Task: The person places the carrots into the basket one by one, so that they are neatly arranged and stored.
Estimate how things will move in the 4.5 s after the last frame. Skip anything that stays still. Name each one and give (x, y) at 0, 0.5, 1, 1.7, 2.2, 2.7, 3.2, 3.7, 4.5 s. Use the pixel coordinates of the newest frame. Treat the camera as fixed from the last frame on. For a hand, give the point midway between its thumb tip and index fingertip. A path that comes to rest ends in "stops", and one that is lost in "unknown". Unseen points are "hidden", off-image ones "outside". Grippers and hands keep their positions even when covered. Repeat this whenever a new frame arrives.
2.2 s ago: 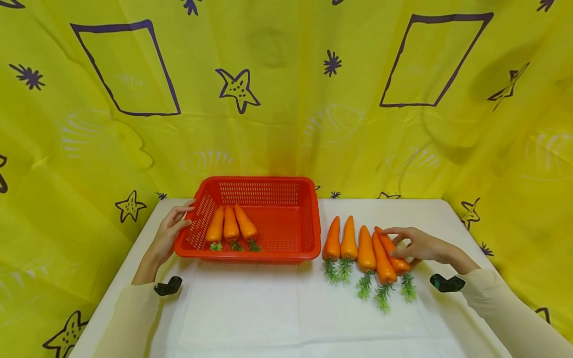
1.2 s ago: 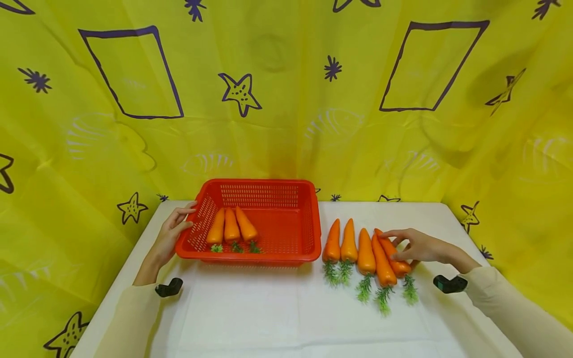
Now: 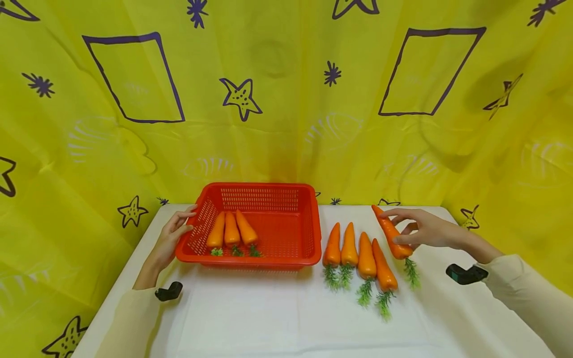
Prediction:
orange toy carrot: (393, 236) (370, 219) (333, 202) (288, 202) (270, 214) (262, 227) stops
right hand: (393, 229) (370, 213) (333, 197) (287, 198) (269, 210) (259, 222) (254, 225) (254, 224) (260, 217)

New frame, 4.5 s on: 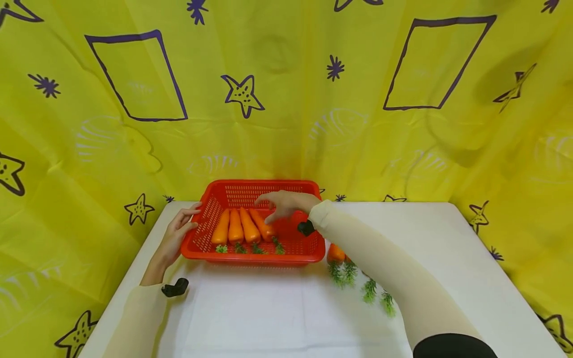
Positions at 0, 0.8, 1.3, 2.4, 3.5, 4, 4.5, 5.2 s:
right hand: (264, 214) (301, 204) (338, 207) (376, 225) (387, 241) (387, 252) (387, 257) (385, 258)

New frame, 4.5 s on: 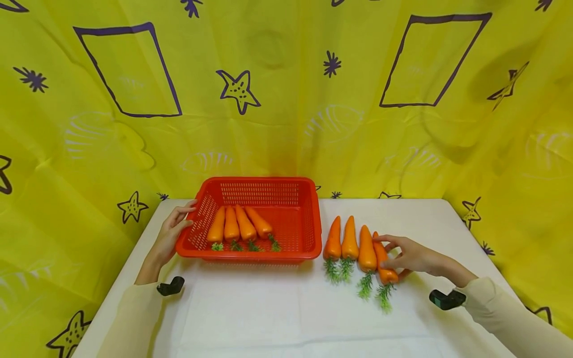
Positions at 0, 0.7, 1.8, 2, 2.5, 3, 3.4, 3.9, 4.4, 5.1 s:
orange toy carrot: (383, 262) (383, 261) (390, 257) (392, 253) (394, 247) (393, 244) (386, 233) (365, 214) (341, 201) (314, 197)
right hand: (382, 254) (381, 254) (387, 252) (389, 247) (393, 239) (392, 237) (386, 227) (365, 210) (339, 196) (311, 191)

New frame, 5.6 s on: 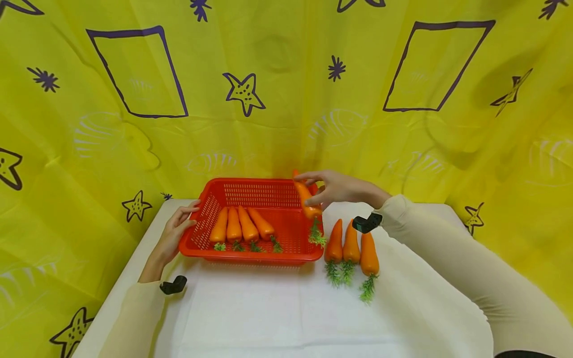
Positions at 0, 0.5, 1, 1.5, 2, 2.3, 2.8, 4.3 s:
orange toy carrot: (306, 197) (284, 201) (276, 214) (275, 222) stops
right hand: (304, 192) (282, 195) (271, 206) (270, 215) (269, 218) (269, 219) (267, 217) (334, 214)

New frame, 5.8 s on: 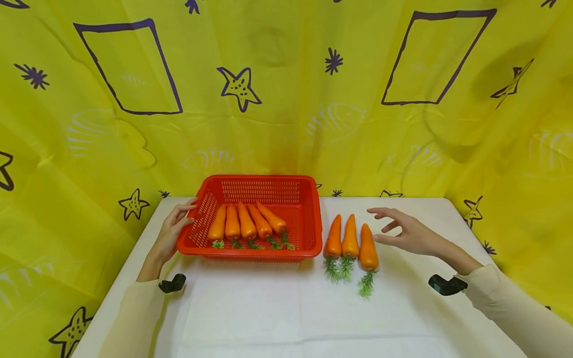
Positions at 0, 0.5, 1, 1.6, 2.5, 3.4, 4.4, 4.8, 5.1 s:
orange toy carrot: (368, 249) (368, 249) (368, 250) (368, 250) (375, 248) (370, 219) (298, 197) (267, 198) (252, 200)
right hand: (377, 226) (371, 236) (367, 241) (366, 241) (371, 241) (371, 214) (297, 193) (265, 192) (251, 195)

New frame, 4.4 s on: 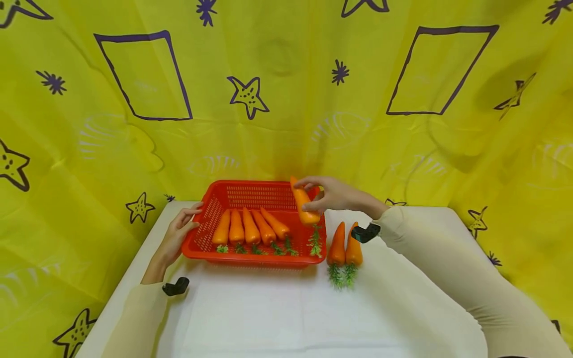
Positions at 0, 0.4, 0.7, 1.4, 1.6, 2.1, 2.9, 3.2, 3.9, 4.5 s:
orange toy carrot: (304, 203) (273, 203) (258, 205) (235, 218) (231, 220) stops
right hand: (302, 198) (271, 197) (256, 200) (233, 209) (230, 213) (225, 215) (230, 212) (236, 209) (287, 198) (334, 200)

